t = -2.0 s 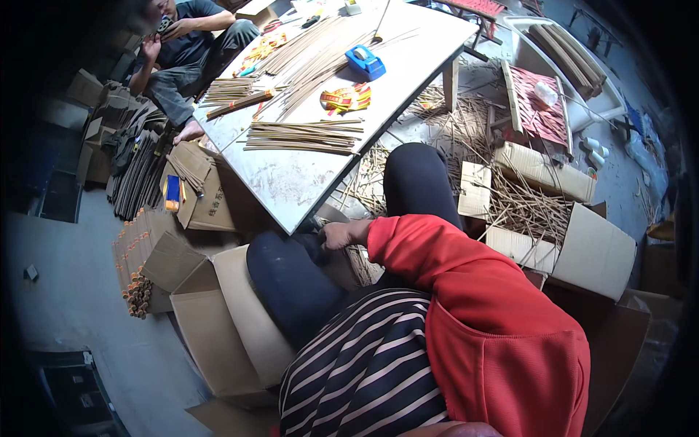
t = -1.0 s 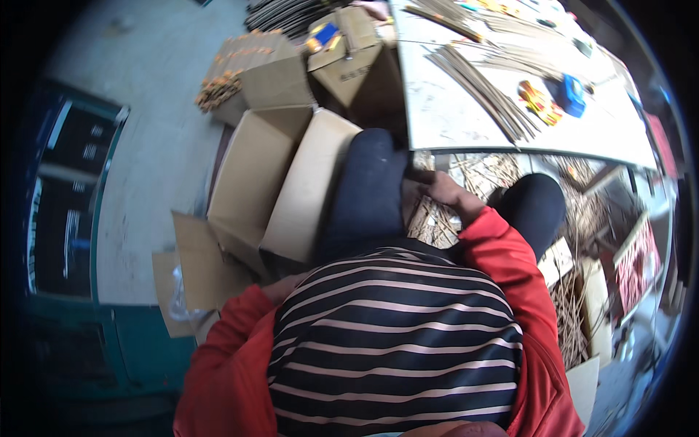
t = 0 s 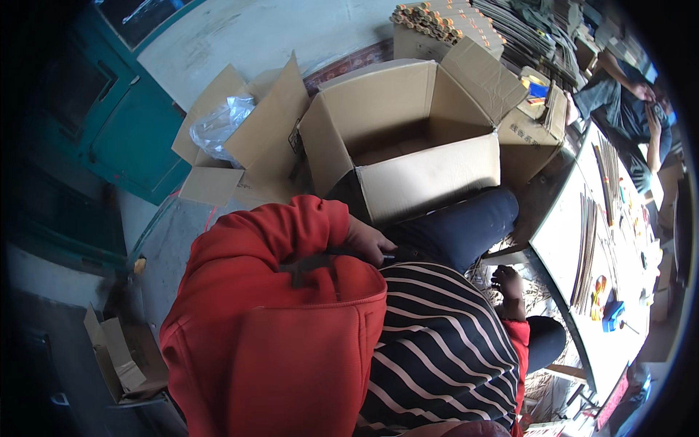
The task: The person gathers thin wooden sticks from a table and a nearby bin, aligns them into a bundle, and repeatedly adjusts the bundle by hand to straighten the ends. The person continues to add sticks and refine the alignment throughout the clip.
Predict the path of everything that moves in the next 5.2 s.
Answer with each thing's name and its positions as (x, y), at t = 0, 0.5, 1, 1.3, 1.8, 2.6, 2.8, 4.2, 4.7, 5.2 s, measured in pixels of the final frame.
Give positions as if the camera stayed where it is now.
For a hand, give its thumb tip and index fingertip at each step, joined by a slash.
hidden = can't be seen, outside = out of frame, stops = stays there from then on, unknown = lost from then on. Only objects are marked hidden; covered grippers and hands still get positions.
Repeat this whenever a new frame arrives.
left hand: (379, 267)/(395, 260) (383, 263)/(393, 242) (323, 265)/(341, 247) (328, 245)/(344, 228) (377, 240)/(388, 225) (380, 237)/(386, 226) (378, 237)/(383, 227) (478, 195)/(484, 194) (577, 194)/(580, 201) (580, 193)/(582, 199)
right hand: (498, 270)/(496, 266) (504, 275)/(503, 272) (490, 271)/(491, 268) (487, 266)/(487, 264) (485, 265)/(483, 264) (478, 260)/(478, 260) (474, 259)/(474, 257) (498, 265)/(498, 261) (577, 262)/(594, 259) (593, 274)/(602, 273)

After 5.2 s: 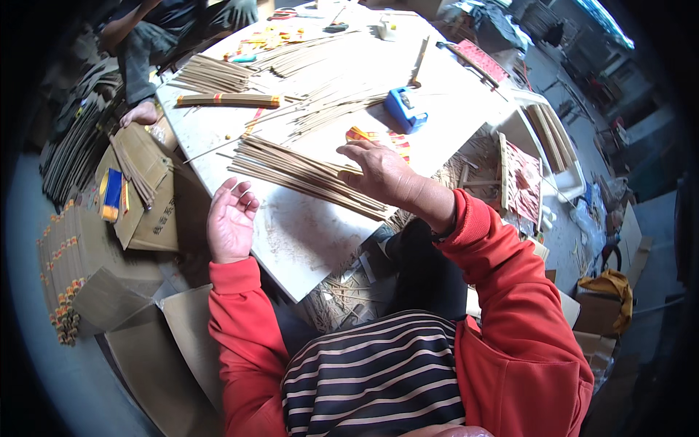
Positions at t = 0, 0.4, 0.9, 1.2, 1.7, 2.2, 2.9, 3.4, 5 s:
folding stool with pink woven seat: (523, 182) (523, 182) (523, 182) (523, 182) (523, 182) (523, 182) (519, 182) (513, 177) (504, 168)
left hand: (225, 192)/(233, 181) (230, 206)/(232, 194) (301, 211)/(300, 203) (304, 195)/(305, 190) (287, 188)/(296, 187) (280, 197)/(286, 192) (381, 210)/(381, 207) (407, 206)/(403, 205) (419, 170)/(449, 153)
right hand: (345, 176)/(344, 150) (466, 206)/(470, 193) (457, 186)/(458, 170) (408, 140)/(405, 121) (384, 119)/(376, 120) (446, 132)/(442, 124) (501, 193)/(511, 196) (482, 193)/(492, 188) unknown

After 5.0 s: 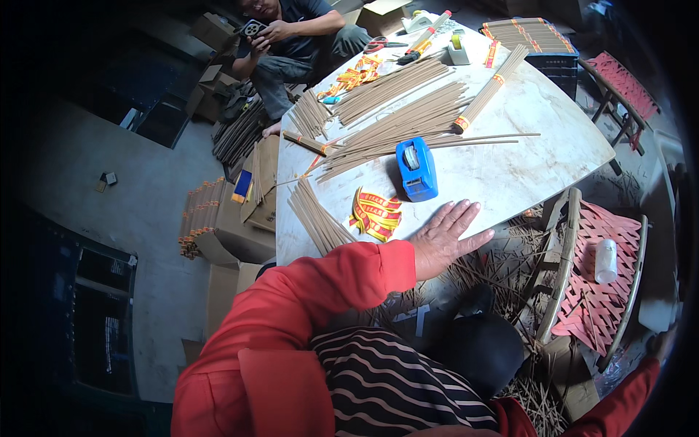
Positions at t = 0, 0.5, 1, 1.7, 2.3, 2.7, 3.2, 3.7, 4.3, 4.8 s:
large tied bundle of sticks: hidden hidden hidden hidden hidden (674, 237) (674, 232) (675, 238) (675, 240) (671, 259)

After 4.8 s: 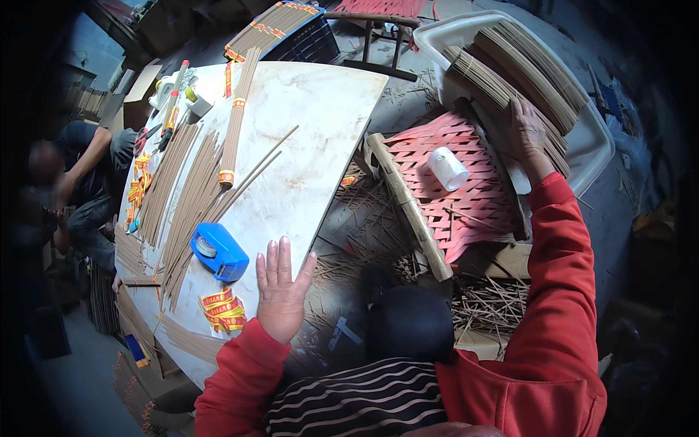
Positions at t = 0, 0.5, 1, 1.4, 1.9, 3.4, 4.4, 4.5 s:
large tied bundle of sticks: (513, 105) (510, 101) (508, 112) (508, 117) (502, 109) (483, 139) (457, 162) (455, 162)
left hand: (291, 288)/(314, 257) (288, 289)/(313, 256) (284, 289)/(307, 255) (283, 288)/(308, 253) (286, 288)/(309, 254) (298, 282)/(317, 252) (398, 267)/(401, 239) (418, 261)/(417, 235)
right hand: (511, 120)/(512, 98) (507, 118)/(512, 80) (496, 111)/(504, 93) (494, 112)/(499, 92) (488, 122)/(502, 93) (482, 153)/(486, 98) (456, 166)/(460, 169) (453, 163)/(456, 169)

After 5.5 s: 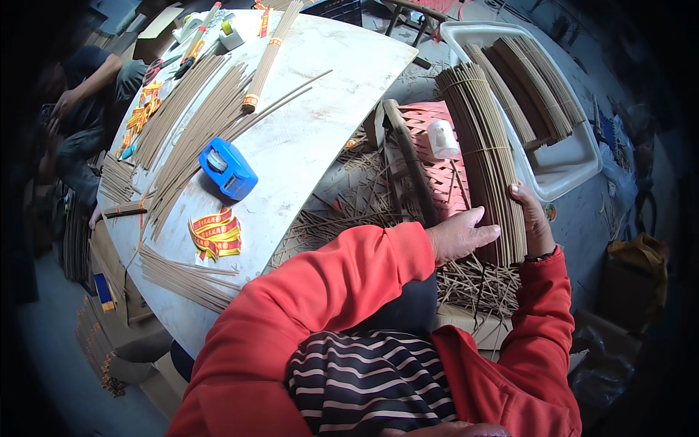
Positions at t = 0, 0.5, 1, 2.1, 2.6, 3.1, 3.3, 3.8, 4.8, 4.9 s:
large tied bundle of sticks: (485, 158) (309, 236) (139, 365) (141, 361) (150, 356) (149, 357) (150, 357) (148, 357) (140, 361) (130, 360)
small pile of loose sticks: (190, 280) (190, 280) (190, 280) (190, 280) (190, 280) (190, 280) (190, 280) (190, 280) (219, 184) (234, 188)
stack of red and yellow labels: (215, 234) (215, 234) (215, 234) (215, 234) (215, 234) (206, 231) (229, 215) (223, 184) (224, 172) (224, 172)
spread of long loose sticks: (199, 138) (199, 138) (199, 138) (199, 138) (186, 139) (134, 184) stops
left hand: (500, 230)/(490, 215) (287, 284)/(329, 192) (134, 389)/(130, 327) (136, 385)/(127, 360) (143, 381)/(134, 357) (142, 382)/(132, 359) (142, 380)/(133, 357) (141, 380)/(134, 355) (138, 381)/(129, 353) (131, 380)/(121, 350)
right hand: (514, 187)/(494, 171) (383, 295)/(355, 215) (139, 389)/(159, 339) (222, 197)/(224, 182) (207, 143)/(213, 133) (213, 245)/(197, 226) (229, 226)/(217, 209) (220, 191)/(206, 178) (195, 217)/(200, 187) (142, 291)/(144, 243)

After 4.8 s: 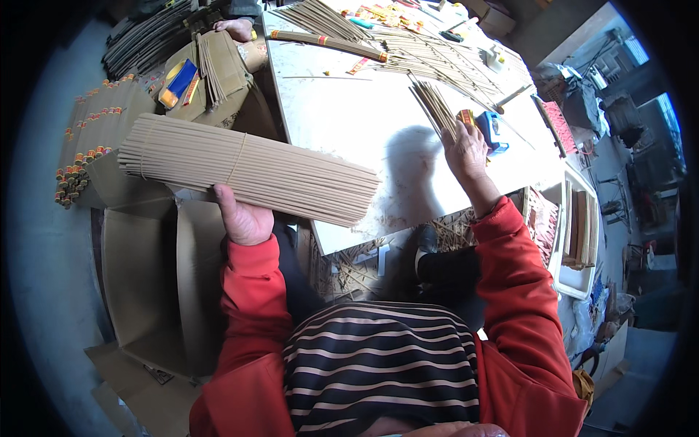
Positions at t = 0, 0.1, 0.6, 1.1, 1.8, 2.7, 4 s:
large tied bundle of sticks: (247, 168) (253, 153) (413, 120) (417, 123) (438, 147) (400, 123) (387, 112)
small pile of loose sticks: (448, 129) (452, 142) stops
left hand: (215, 190)/(225, 148) (228, 176)/(234, 133) (425, 165)/(399, 78) (431, 157)/(416, 89) (460, 103)/(451, 53) (350, 99)/(372, 83) (342, 69)/(369, 42)
right hand: (444, 131)/(459, 122) (411, 125)/(422, 101) (393, 169)/(413, 98) (413, 160)/(423, 100) (472, 120)/(465, 61) (452, 142)/(425, 104) (451, 107)/(401, 67)

